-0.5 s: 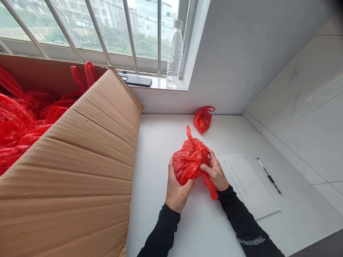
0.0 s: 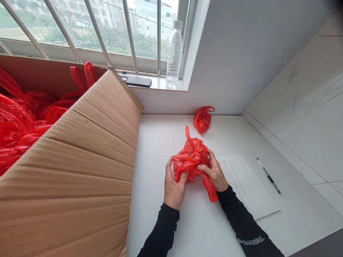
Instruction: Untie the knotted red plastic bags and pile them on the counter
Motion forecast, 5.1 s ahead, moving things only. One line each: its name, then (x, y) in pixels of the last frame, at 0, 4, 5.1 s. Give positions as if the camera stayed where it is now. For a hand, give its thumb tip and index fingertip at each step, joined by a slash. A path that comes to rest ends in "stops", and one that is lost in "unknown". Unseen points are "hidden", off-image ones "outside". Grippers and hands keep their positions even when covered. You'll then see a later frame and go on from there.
knotted red plastic bag: (202, 121) (196, 129) (192, 176)
left hand: (188, 169)/(174, 156) (178, 190)/(180, 186) (189, 170)/(189, 159)
right hand: (199, 163)/(201, 149) (200, 142)/(196, 137) (194, 167)/(195, 156)

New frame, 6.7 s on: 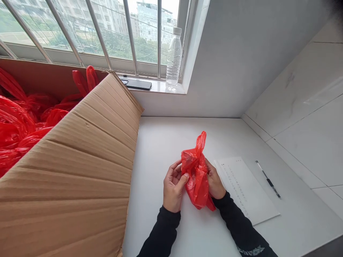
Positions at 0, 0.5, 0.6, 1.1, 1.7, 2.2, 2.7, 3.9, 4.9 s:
knotted red plastic bag: (195, 176) (189, 174) (190, 175) (186, 173) stops
left hand: (188, 174)/(183, 161) (183, 170)/(179, 158) (186, 170)/(185, 160) (187, 173)/(176, 158) (183, 172)/(173, 159) (176, 166)/(176, 164) (181, 171)/(173, 158) (183, 171)/(173, 157) (182, 169)/(175, 160)

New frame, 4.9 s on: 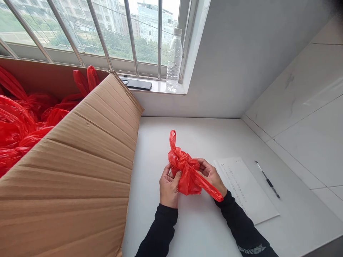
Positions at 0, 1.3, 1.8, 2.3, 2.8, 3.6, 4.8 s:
knotted red plastic bag: (186, 171) (189, 169) (183, 166) (182, 165) (180, 164) (180, 164) (192, 178)
left hand: (182, 168)/(175, 160) (188, 174)/(181, 160) (183, 172)/(174, 159) (182, 173)/(174, 158) (181, 172)/(172, 158) (182, 172)/(173, 158) (185, 178)/(184, 165)
right hand: (194, 170)/(191, 162) (200, 168)/(199, 156) (198, 166)/(194, 155) (195, 170)/(194, 154) (192, 175)/(191, 157) (194, 171)/(190, 160) (203, 162)/(192, 166)

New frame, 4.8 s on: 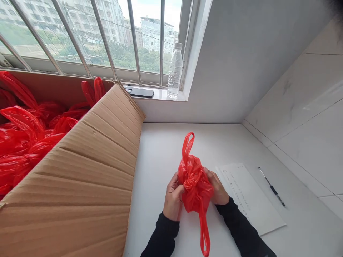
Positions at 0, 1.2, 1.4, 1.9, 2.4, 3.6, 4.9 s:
knotted red plastic bag: (195, 184) (198, 193) (197, 192) (198, 193) (198, 194) (196, 192) (188, 180)
left hand: (187, 185)/(187, 171) (192, 180)/(194, 178) (191, 180)/(194, 177) (192, 180)/(195, 178) (191, 180)/(195, 178) (189, 178)/(194, 175) (184, 179)/(180, 167)
right hand: (205, 169)/(194, 172) (202, 174)/(199, 172) (201, 174)/(196, 173) (198, 179)/(195, 177) (199, 178)/(196, 177) (199, 176)/(194, 174) (197, 173)/(192, 164)

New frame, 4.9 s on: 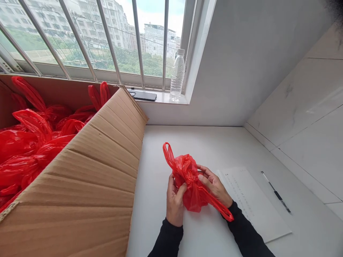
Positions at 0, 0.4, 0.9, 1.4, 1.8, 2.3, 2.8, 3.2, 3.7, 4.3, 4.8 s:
knotted red plastic bag: (190, 183) (189, 183) (187, 181) (196, 191) (198, 194) (198, 193) (195, 191) stops
left hand: (186, 182)/(182, 170) (187, 182)/(182, 169) (184, 181)/(180, 171) (193, 184)/(191, 174) (194, 185)/(196, 179) (194, 184)/(195, 178) (188, 180)/(189, 177) (190, 181)/(193, 180) (191, 182)/(194, 182) (187, 181)/(191, 188) (186, 180)/(192, 182)
right hand: (200, 176)/(195, 167) (198, 177)/(194, 171) (198, 177)/(195, 177) unknown

